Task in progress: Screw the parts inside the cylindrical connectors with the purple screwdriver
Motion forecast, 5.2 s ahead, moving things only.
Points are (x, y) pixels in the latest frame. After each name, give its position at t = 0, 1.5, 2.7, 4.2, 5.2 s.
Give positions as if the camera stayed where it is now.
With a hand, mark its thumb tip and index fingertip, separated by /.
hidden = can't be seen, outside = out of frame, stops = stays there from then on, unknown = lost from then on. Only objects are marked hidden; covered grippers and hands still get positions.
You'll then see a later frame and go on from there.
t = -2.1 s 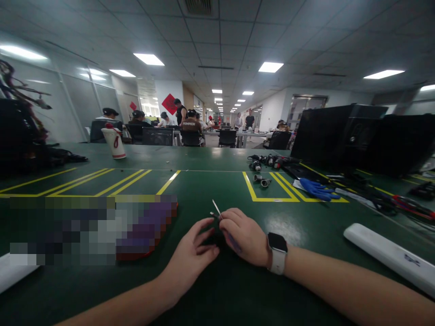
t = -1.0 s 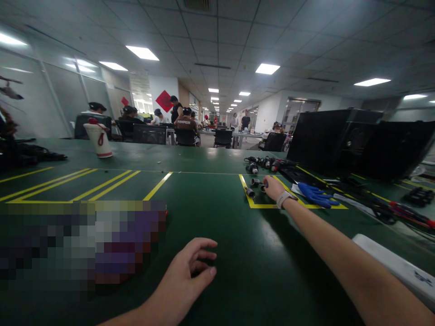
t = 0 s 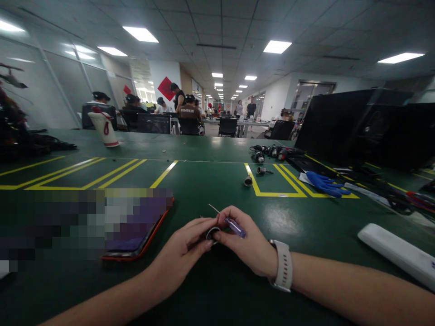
purple screwdriver: (231, 224) (243, 226) (252, 290) (240, 293) (246, 276)
cylindrical metal connector: (213, 235) (206, 236) (196, 254) stops
left hand: (213, 243)/(226, 223) (211, 239)/(212, 221) (206, 251)/(209, 235) stops
right hand: (214, 237)/(219, 226) (225, 227)/(231, 248) (220, 286)/(225, 295) (214, 290)/(216, 298) (222, 274)/(223, 287)

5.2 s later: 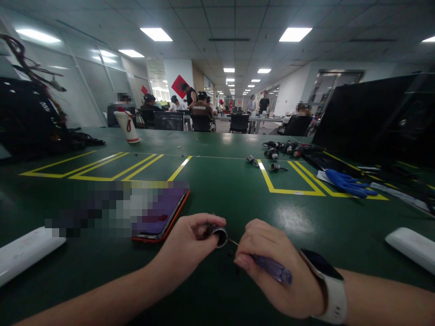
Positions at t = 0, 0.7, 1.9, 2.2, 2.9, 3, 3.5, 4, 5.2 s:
purple screwdriver: (264, 263) (261, 226) (268, 254) (264, 264) (261, 278) (262, 278) (261, 221) (258, 227) (270, 265)
left hand: (224, 237)/(228, 225) (222, 231)/(225, 219) (223, 231)/(226, 216) (224, 230)/(227, 219) (223, 230)/(229, 220) (223, 230)/(230, 221) (221, 230)/(227, 217) (227, 236)/(231, 224) (226, 236)/(227, 220)
right hand: (241, 258)/(241, 270) (241, 227)/(247, 247) (243, 255)/(241, 262) (237, 260)/(236, 265) (234, 270)/(234, 272) (233, 270)/(233, 273) (239, 228)/(251, 249) (237, 234)/(246, 252) (245, 263)/(243, 270)

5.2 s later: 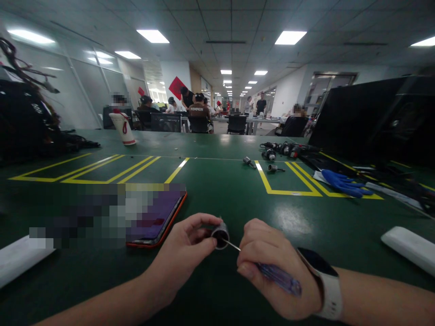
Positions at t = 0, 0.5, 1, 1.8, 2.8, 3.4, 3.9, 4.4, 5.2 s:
purple screwdriver: (268, 270) (267, 266) (264, 258) (256, 223) (255, 269) (253, 291) (252, 293) (253, 286) (264, 196)
cylindrical metal connector: (220, 236) (218, 237) (218, 237) (214, 226) (211, 236) (215, 237) (214, 237) (213, 237) (260, 185)
left hand: (223, 241)/(224, 224) (221, 241)/(224, 224) (222, 240)/(224, 223) (219, 229)/(217, 217) (213, 233)/(214, 230) (214, 236)/(215, 234) (214, 236)/(216, 233) (213, 237)/(215, 232) (223, 246)/(224, 222)
right hand: (242, 269)/(240, 275) (241, 265)/(242, 276) (240, 254)/(241, 269) (242, 221)/(239, 232) (236, 263)/(226, 267) (231, 274)/(226, 281) (230, 275)/(226, 282) (239, 285)/(230, 288) (262, 193)/(256, 191)

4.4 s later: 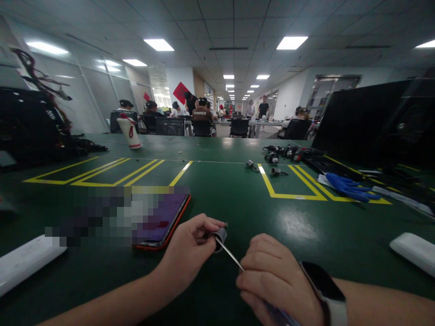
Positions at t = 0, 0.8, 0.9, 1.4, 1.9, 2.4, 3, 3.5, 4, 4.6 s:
purple screwdriver: (257, 290) (268, 200) (270, 196) (279, 181) (265, 185) (251, 190) (243, 223) (282, 241) (266, 262) (265, 285)
cylindrical metal connector: (250, 165) (250, 165) (250, 165) (250, 165) (249, 163) (231, 187) (199, 226) (207, 247) (215, 255) (217, 253)
cylindrical metal connector: (218, 239) (263, 188) (274, 184) (276, 181) (277, 173) stops
left hand: (217, 240)/(219, 236) (227, 249)/(228, 225) (227, 253)/(230, 229) (230, 257)/(238, 234) (230, 261)/(242, 239) (229, 235)/(229, 221) (224, 227)/(224, 214) (233, 247)/(222, 249) (227, 252)/(225, 256) (219, 257)/(226, 256)
right hand: (244, 289)/(235, 291) (265, 196)/(259, 195) (275, 189)/(270, 188) (275, 182)/(274, 178) (249, 170)/(251, 166) (244, 191)/(244, 189) (232, 232)/(236, 230) (258, 238)/(254, 246) (250, 263)/(251, 276) (250, 273)/(252, 287)

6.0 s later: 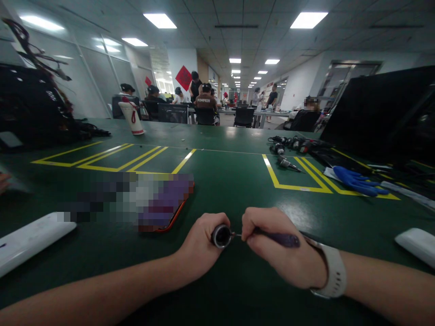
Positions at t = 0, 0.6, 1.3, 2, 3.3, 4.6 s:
purple screwdriver: (271, 238) (270, 245) (273, 250) (273, 238) (275, 230) (274, 243)
right hand: (254, 239)/(256, 251) (255, 242)/(257, 256) (257, 247)/(261, 263) (254, 241)/(257, 254) (254, 233)/(256, 241) (257, 239)/(255, 254)

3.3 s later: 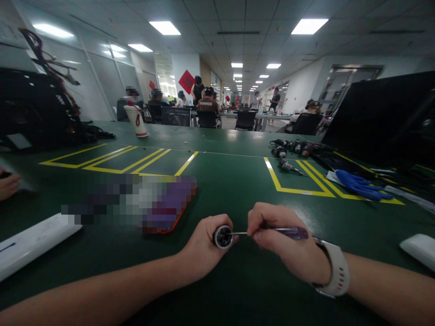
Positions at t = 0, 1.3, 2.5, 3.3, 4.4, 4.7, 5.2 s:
purple screwdriver: (277, 233) (277, 246) (240, 252) (240, 251) (245, 259) (246, 255) (287, 170)
cylindrical metal connector: (223, 237) (220, 233) (219, 233) (220, 234) (221, 250) (225, 239) (279, 170)
left hand: (238, 239)/(231, 243) (236, 238)/(227, 240) (234, 237)/(224, 240) (236, 240)/(226, 241) (245, 270)/(246, 243) (246, 254)/(246, 233) (234, 233)/(232, 203)
right hand: (257, 235)/(259, 243) (260, 241)/(258, 256) (242, 261)/(250, 280) (242, 267)/(250, 276) (223, 270)/(225, 260) (231, 258)/(229, 253) (276, 169)/(280, 168)

